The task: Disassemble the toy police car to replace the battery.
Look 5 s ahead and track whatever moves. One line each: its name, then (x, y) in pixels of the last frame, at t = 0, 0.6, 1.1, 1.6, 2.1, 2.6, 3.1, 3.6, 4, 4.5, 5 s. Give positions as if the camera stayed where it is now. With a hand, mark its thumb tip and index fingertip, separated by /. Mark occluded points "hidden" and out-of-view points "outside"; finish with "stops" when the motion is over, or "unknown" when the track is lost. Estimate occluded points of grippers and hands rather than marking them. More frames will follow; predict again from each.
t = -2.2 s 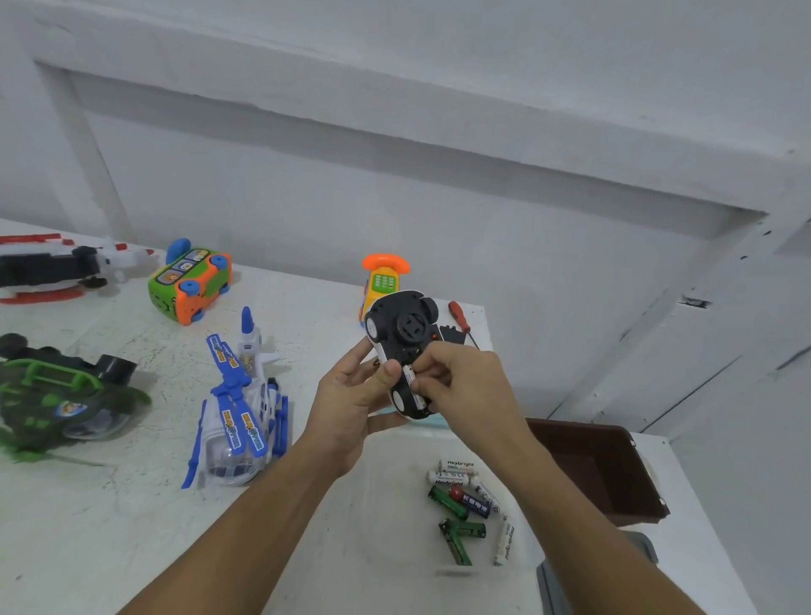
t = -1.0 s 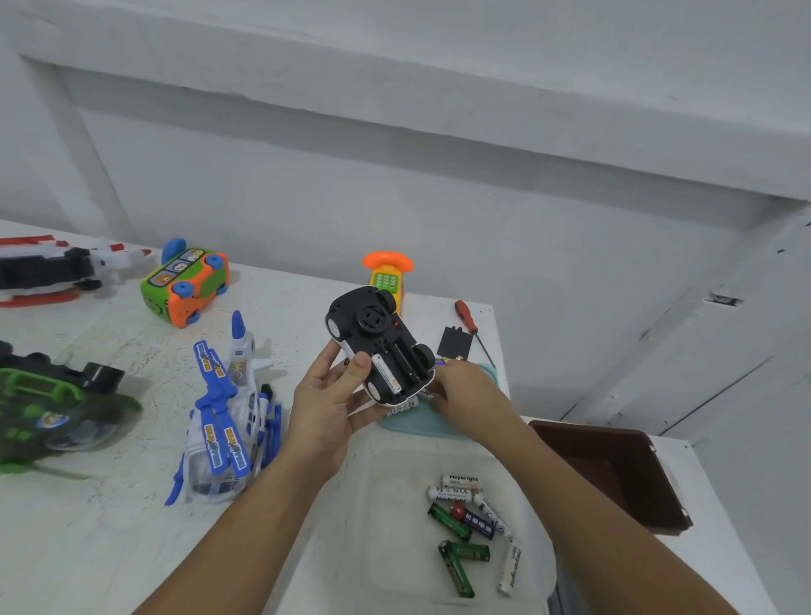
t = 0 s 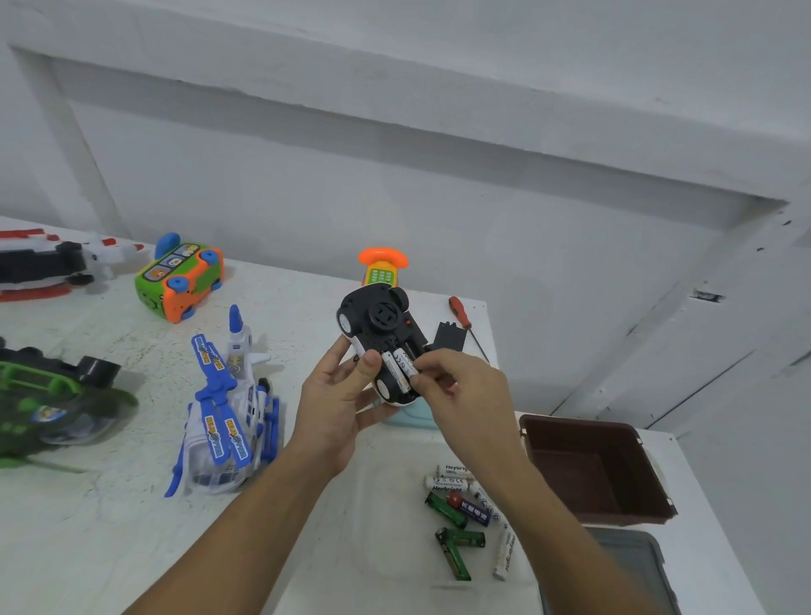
white toy police car with black underside: (384, 342) (386, 339) (354, 329) (362, 333) (367, 343) (368, 339) (378, 341) stops
white AA battery: (395, 373) (395, 368) (368, 357) (371, 361) (375, 371) (377, 368) stops
white AA battery: (405, 364) (405, 361) (376, 351) (381, 355) (385, 366) (388, 362) stops
white AA battery: hidden hidden (394, 400) (415, 399) (443, 332) (401, 357) (409, 359) (398, 358) stops
black battery cover: (449, 337) (449, 337) (449, 337) (449, 337) (449, 337) (449, 337) (449, 337) (449, 337) (449, 337) (436, 329) (446, 306)
left hand: (380, 355)/(371, 326) (378, 347)/(378, 328) (346, 340)/(334, 323) (351, 343)/(344, 322) (355, 352)/(349, 330) (358, 346)/(351, 326) (368, 349)/(358, 326) (360, 351)/(352, 331) stops
right hand: (416, 371)/(407, 369) (424, 377)/(404, 368) (417, 398)/(402, 392) (436, 391)/(428, 396) (440, 311)/(442, 300) (390, 339)/(392, 338) (400, 350)/(404, 330) (448, 314)/(446, 321) (458, 330)/(451, 320) (437, 333)/(437, 314) (456, 297)/(457, 287)

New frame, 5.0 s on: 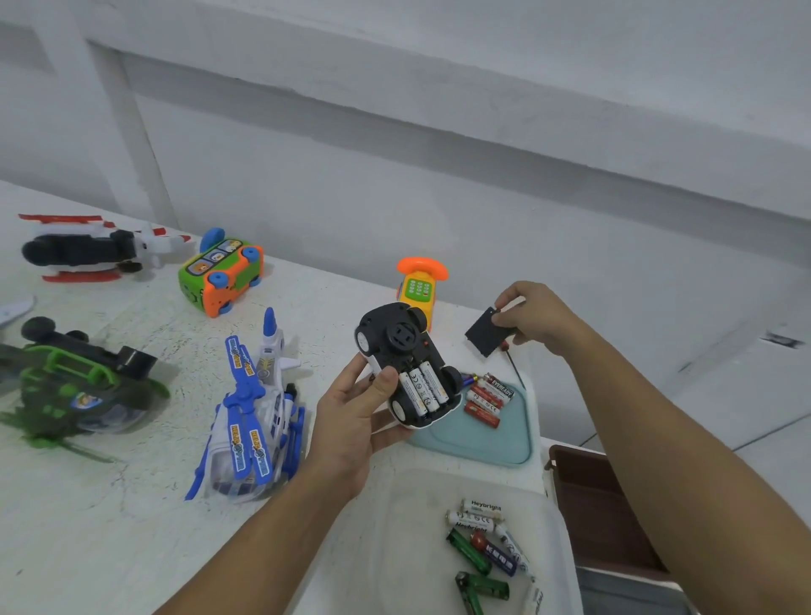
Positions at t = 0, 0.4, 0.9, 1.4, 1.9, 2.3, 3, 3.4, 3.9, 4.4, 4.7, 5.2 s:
white toy police car with black underside: (409, 363) (417, 366) (410, 374) (410, 376) (417, 382) (435, 386) (423, 369) (436, 376) (434, 376) (438, 371) stops
white AA battery: (413, 394) (425, 396) (429, 407) (433, 418) (437, 429) (438, 422) (430, 405) (435, 411) (430, 402) (433, 395) (432, 392) hidden
white AA battery: (424, 389) (436, 392) hidden hidden hidden (453, 418) (444, 400) (455, 424) hidden hidden hidden hidden
white AA battery: (435, 382) (446, 384) hidden hidden hidden (466, 411) (455, 389) hidden hidden hidden hidden hidden
black battery cover: (489, 332) (490, 337) (459, 406) (458, 417) (471, 425) (502, 393) (496, 391) (479, 410) (463, 420) (464, 410) (463, 405) (461, 403)
left hand: (396, 374)/(386, 347) (406, 376)/(396, 349) (407, 385)/(392, 358) (404, 391)/(384, 363) (407, 392)/(395, 365) (415, 392)/(406, 365) (406, 383)/(404, 352) (412, 386)/(413, 356) (413, 381)/(413, 353) (417, 376)/(418, 350) stops
right hand: (497, 318)/(499, 308) (503, 335)/(502, 319) (471, 402)/(474, 384) (488, 396)/(474, 393) (484, 416)/(483, 386) (506, 361)/(504, 344) (509, 380)/(508, 354) (485, 371)/(473, 355) (450, 376)/(429, 375) (448, 372)/(432, 365) stops

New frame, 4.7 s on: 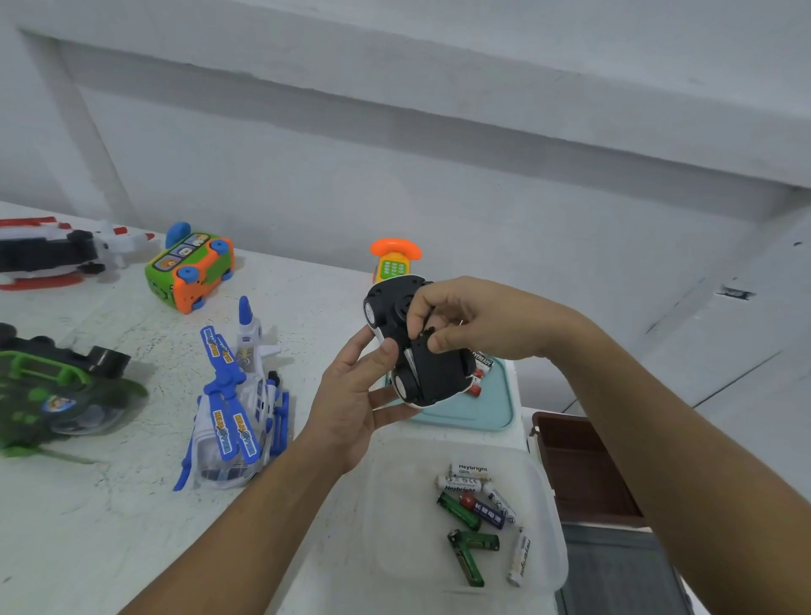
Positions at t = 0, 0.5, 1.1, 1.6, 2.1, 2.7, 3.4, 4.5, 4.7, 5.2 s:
red-handled screwdriver: (477, 308) (477, 308) (477, 308) (477, 308) (477, 308) (476, 290) (478, 270) (458, 254) (441, 259) (437, 264)
left hand: (396, 345)/(397, 323) (396, 343)/(396, 324) (404, 338)/(401, 318) (412, 341)/(407, 322) (409, 355)/(398, 328) (401, 356)/(391, 331) (409, 350)/(399, 331) (417, 353)/(404, 333) stops
right hand: (423, 343)/(409, 337) (426, 344)/(407, 336) (431, 351)/(421, 326) (433, 353)/(455, 327) (445, 316)/(452, 314) (479, 291)/(473, 266) (474, 262)/(505, 226) (432, 270)/(467, 197) (447, 232)/(448, 197) (435, 216)/(457, 211)

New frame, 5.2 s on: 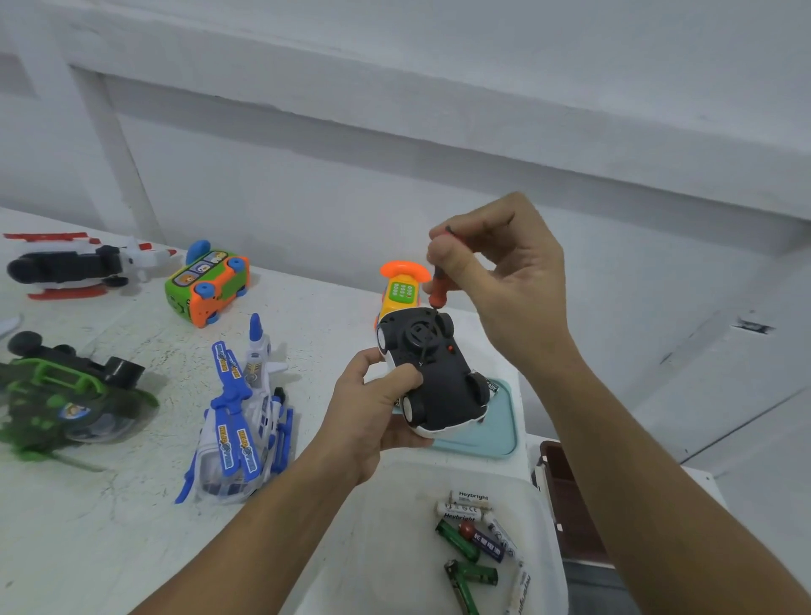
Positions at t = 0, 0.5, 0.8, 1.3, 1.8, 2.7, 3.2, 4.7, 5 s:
red-handled screwdriver: (438, 292) (438, 291) (440, 291) (440, 294) (440, 293) (444, 297) (447, 304) (489, 274) (511, 284)
right hand: (439, 245)/(459, 242) (450, 256)/(459, 244) (459, 249)/(440, 216) (450, 256)/(458, 245) (455, 256)/(447, 235) (436, 280)/(457, 252) (444, 296)/(463, 266) (489, 277)/(519, 223) (518, 280)/(547, 265)

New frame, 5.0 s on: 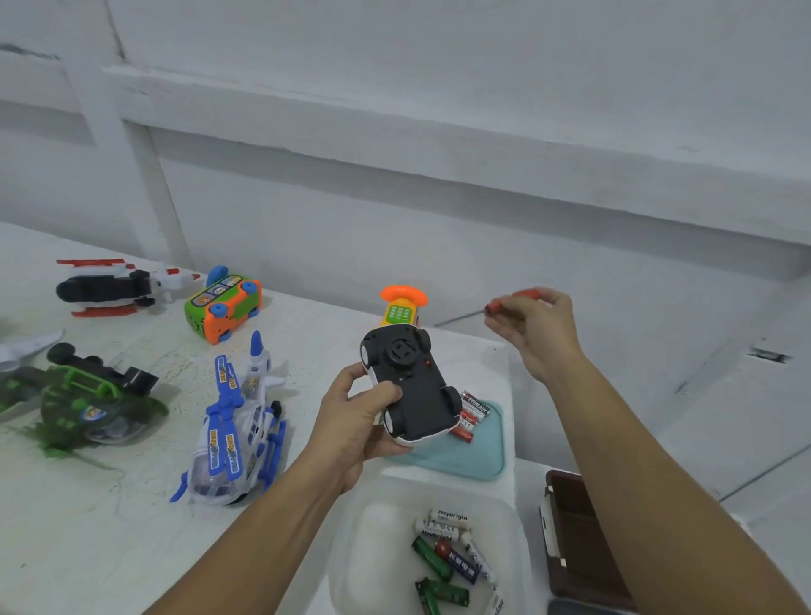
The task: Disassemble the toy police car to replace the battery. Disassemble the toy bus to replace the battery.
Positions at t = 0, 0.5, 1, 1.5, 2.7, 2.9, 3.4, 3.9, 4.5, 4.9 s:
white toy police car with black underside: (409, 383) (400, 377) (405, 371) (411, 370) (368, 283) (337, 268) (318, 307) (325, 330) (317, 325) (317, 323)
red-handled screwdriver: (497, 307) (476, 373) (473, 384) stops
left hand: (399, 393)/(388, 366) (390, 386)/(380, 360) (397, 379)/(387, 354) (401, 378)/(392, 353) (343, 270)/(342, 249) (305, 266)/(309, 231) (294, 297)/(306, 271) (300, 317)/(313, 295) (280, 298)/(284, 274) (218, 297)/(205, 283)
right hand: (499, 303)/(529, 289) (480, 377)/(484, 370) (475, 384)/(479, 377) (486, 355)/(483, 353) (375, 288)/(373, 288) (338, 270)/(344, 261) (312, 284)/(306, 291) (327, 306)/(317, 317) (321, 296)/(326, 274) (226, 300)/(234, 300)

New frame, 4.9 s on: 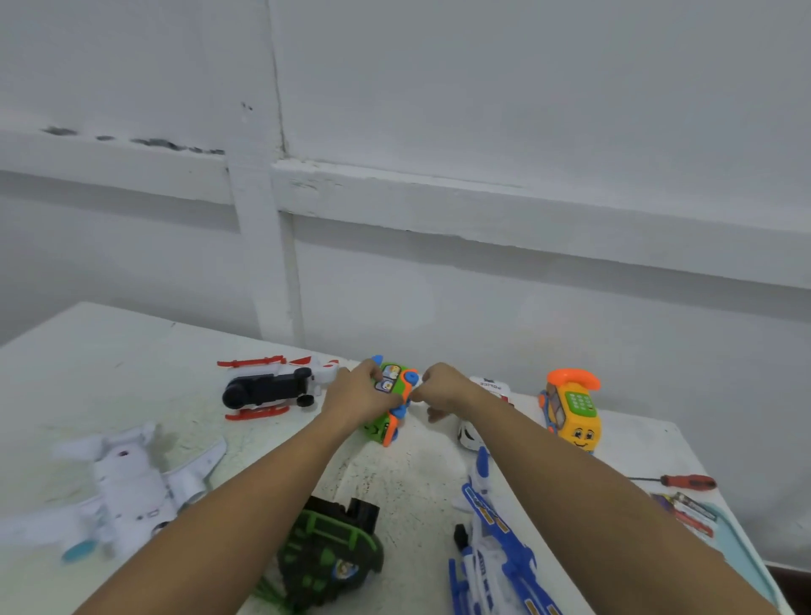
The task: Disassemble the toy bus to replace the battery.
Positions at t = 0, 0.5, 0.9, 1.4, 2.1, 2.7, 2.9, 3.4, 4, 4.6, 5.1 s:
red-handled screwdriver: (674, 481) (674, 481) (674, 481) (674, 481) (673, 480) outside outside outside outside outside outside
green and orange toy bus: (390, 399) (387, 360) (483, 292) (651, 363) (647, 473) (664, 509) (664, 514) (670, 515) (679, 520) (673, 521) (682, 521)
left hand: (404, 399)/(383, 381) (393, 362)/(375, 341) (482, 293)/(460, 279) (689, 379)/(651, 326) (701, 500)/(673, 446) (719, 532)/(681, 479) (719, 537)/(663, 482) (720, 539)/(665, 482) (730, 550)/(666, 486) (724, 556)/(657, 489) (736, 555)/(665, 482)
right hand: (411, 401)/(416, 399) (413, 364)/(402, 333) (507, 306)/(504, 254) (720, 377)/(709, 329) (703, 482)/(704, 483) outside outside outside outside outside outside

